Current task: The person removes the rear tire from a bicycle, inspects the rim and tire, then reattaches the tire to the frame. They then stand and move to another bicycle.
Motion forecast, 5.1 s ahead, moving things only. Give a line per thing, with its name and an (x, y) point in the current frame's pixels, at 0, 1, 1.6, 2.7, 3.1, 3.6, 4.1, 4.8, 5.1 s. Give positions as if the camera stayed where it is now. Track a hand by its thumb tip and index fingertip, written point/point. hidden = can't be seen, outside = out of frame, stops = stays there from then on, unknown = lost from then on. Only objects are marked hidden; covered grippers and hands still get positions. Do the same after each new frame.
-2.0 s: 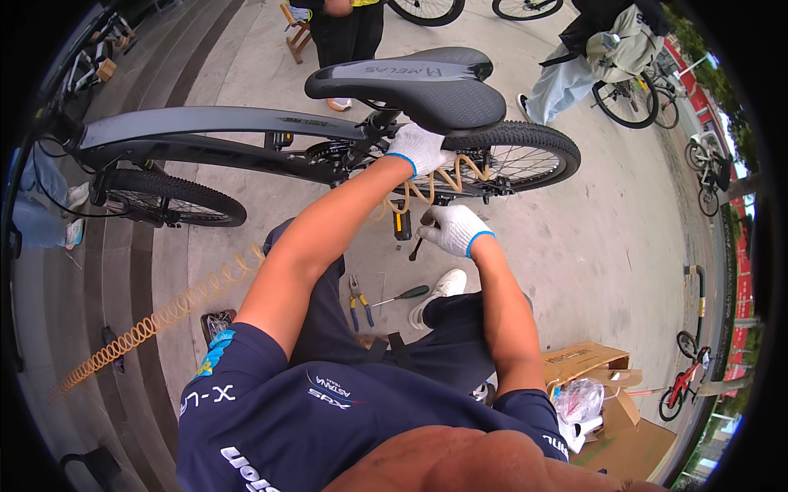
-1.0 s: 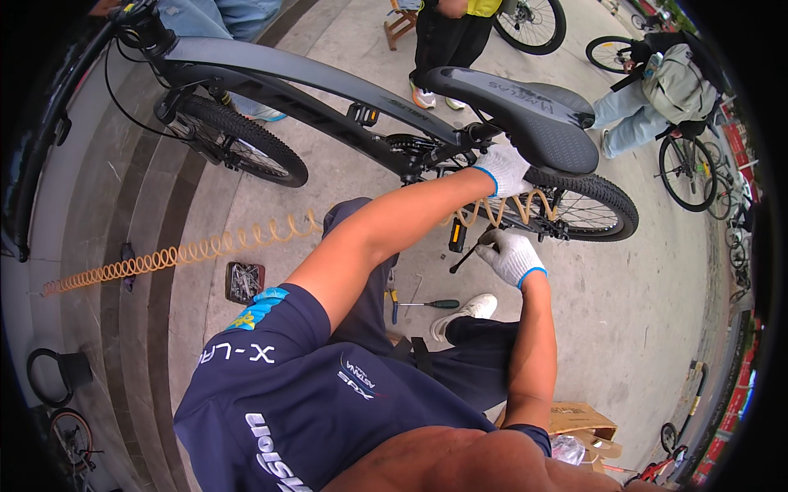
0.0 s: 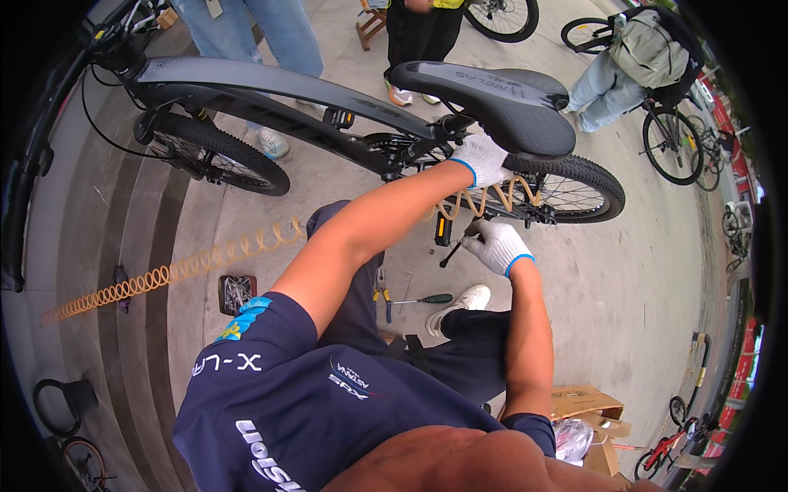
orange coiled air hose: (203, 263) (179, 273) (174, 277) (197, 275) (205, 275) (191, 273) (167, 283) (194, 277) (193, 281)
left hand: (510, 172)/(502, 156) (509, 172)/(506, 149) (511, 173)/(512, 148) (556, 156)/(543, 149) (551, 153)/(537, 151) (562, 159)/(545, 152) (559, 153)/(548, 153) (554, 177)/(543, 152) (552, 173)/(541, 150)
right hand: (466, 241)/(473, 235) (462, 236)/(470, 229) (467, 236)/(473, 227) (572, 168)/(560, 172) (564, 159)/(559, 162) (565, 161)/(553, 164) (575, 156)/(559, 159) (566, 158)/(557, 164) (566, 158)/(554, 161)

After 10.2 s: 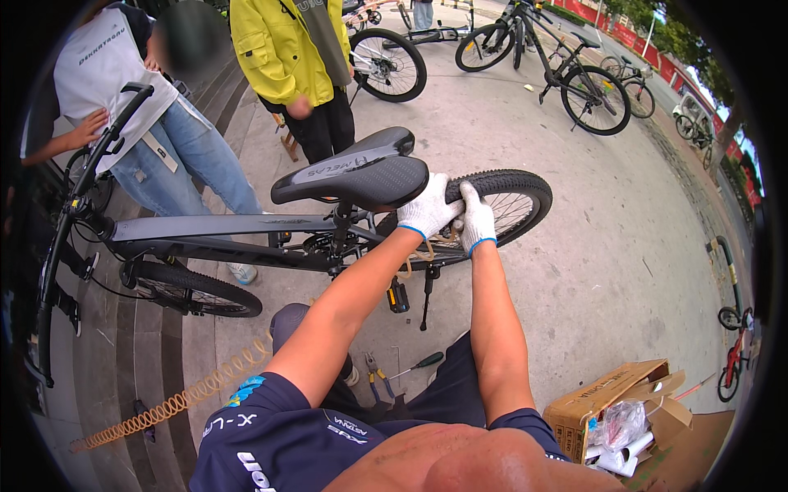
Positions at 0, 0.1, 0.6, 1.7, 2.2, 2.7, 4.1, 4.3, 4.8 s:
left hand: (460, 200)/(444, 187) (460, 200)/(444, 188) (461, 201)/(444, 189) (460, 200)/(445, 189) (460, 201)/(444, 190) (460, 202)/(443, 191) (460, 201)/(444, 189) (463, 199)/(447, 188) (454, 182)/(444, 195)

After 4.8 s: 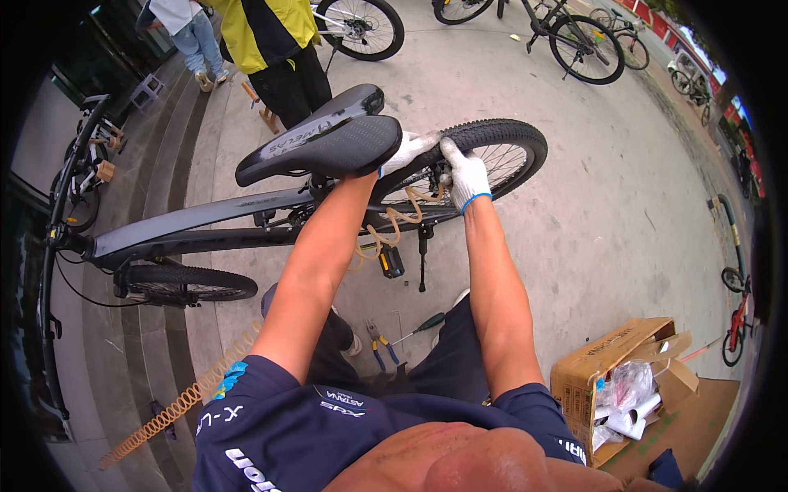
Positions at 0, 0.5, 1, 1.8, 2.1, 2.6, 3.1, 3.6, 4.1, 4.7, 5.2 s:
left hand: (437, 137)/(428, 151) (418, 165)/(406, 153) (390, 207)/(388, 198) (388, 217)/(386, 211) (388, 220)/(386, 214) (383, 224)/(381, 218) (392, 240)/(383, 202) (370, 253)/(374, 246) (366, 257)/(369, 251) (359, 264)/(367, 258) (356, 269)/(369, 261)
right hand: (443, 139)/(441, 145) (433, 181)/(449, 177) (439, 180)/(451, 174) (435, 174)/(447, 178) (436, 180)/(446, 183) (434, 168)/(447, 176) (425, 201)/(438, 211) (459, 177)/(459, 166) (456, 155)/(452, 162) (450, 158)/(445, 155) (452, 154)/(446, 159)

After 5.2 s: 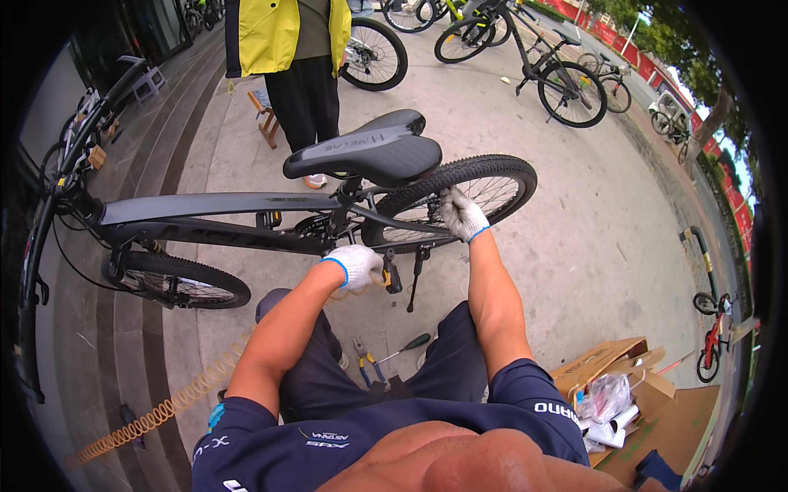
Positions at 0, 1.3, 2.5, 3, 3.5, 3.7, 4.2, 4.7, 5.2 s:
orange coiled air hose: (185, 397) (185, 394) (186, 394) (186, 393) (186, 392) (187, 393) (188, 391) (183, 397) (149, 434)
left hand: (362, 281)/(373, 275) (357, 285)/(373, 277) (355, 286)/(372, 277) (354, 285)/(372, 277) (355, 287)/(372, 278) (355, 286)/(372, 279) (357, 287)/(372, 279) (293, 223)/(292, 213) (118, 247)/(116, 244)
right hand: (455, 183)/(449, 187) (455, 184)/(449, 190) (455, 185)/(447, 189) (451, 186)/(446, 187) (458, 185)/(450, 187) (455, 186)/(448, 189) (455, 185)/(450, 189) (444, 206)/(443, 211) (425, 223)/(428, 226)

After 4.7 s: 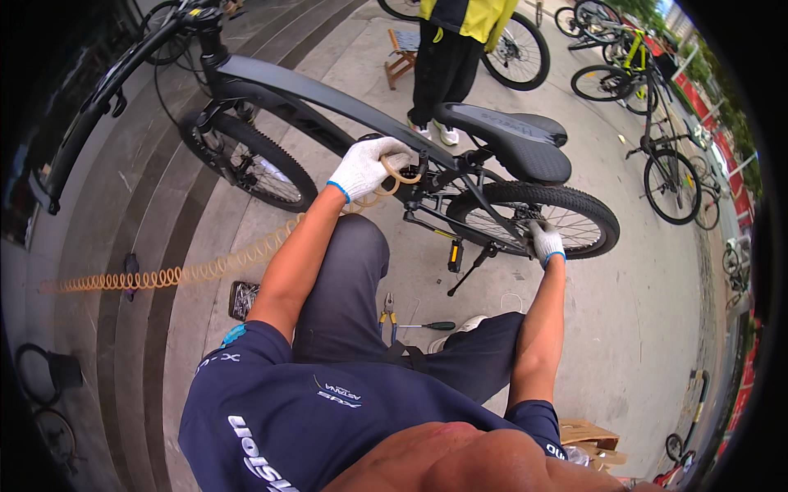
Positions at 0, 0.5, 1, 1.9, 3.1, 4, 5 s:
dark grey mountain bike: (345, 141) (345, 141) (331, 154) (572, 173) (568, 200) (570, 208) (570, 208)
orange coiled air hose: (209, 268) (150, 289) (151, 275) (177, 266) (166, 269) (205, 250) (206, 232)
left hand: (403, 161)/(404, 153) (215, 104)/(211, 101) (241, 106)/(237, 93) (371, 133)/(368, 112) (338, 176)/(346, 152) (336, 180)/(343, 160) (337, 179)/(346, 161)
right hand: (530, 219)/(526, 223) (508, 224)/(509, 229) (425, 202)/(424, 198) (522, 139)/(517, 145) (557, 190)/(543, 177) (369, 182)/(365, 181) (370, 185)/(367, 179)

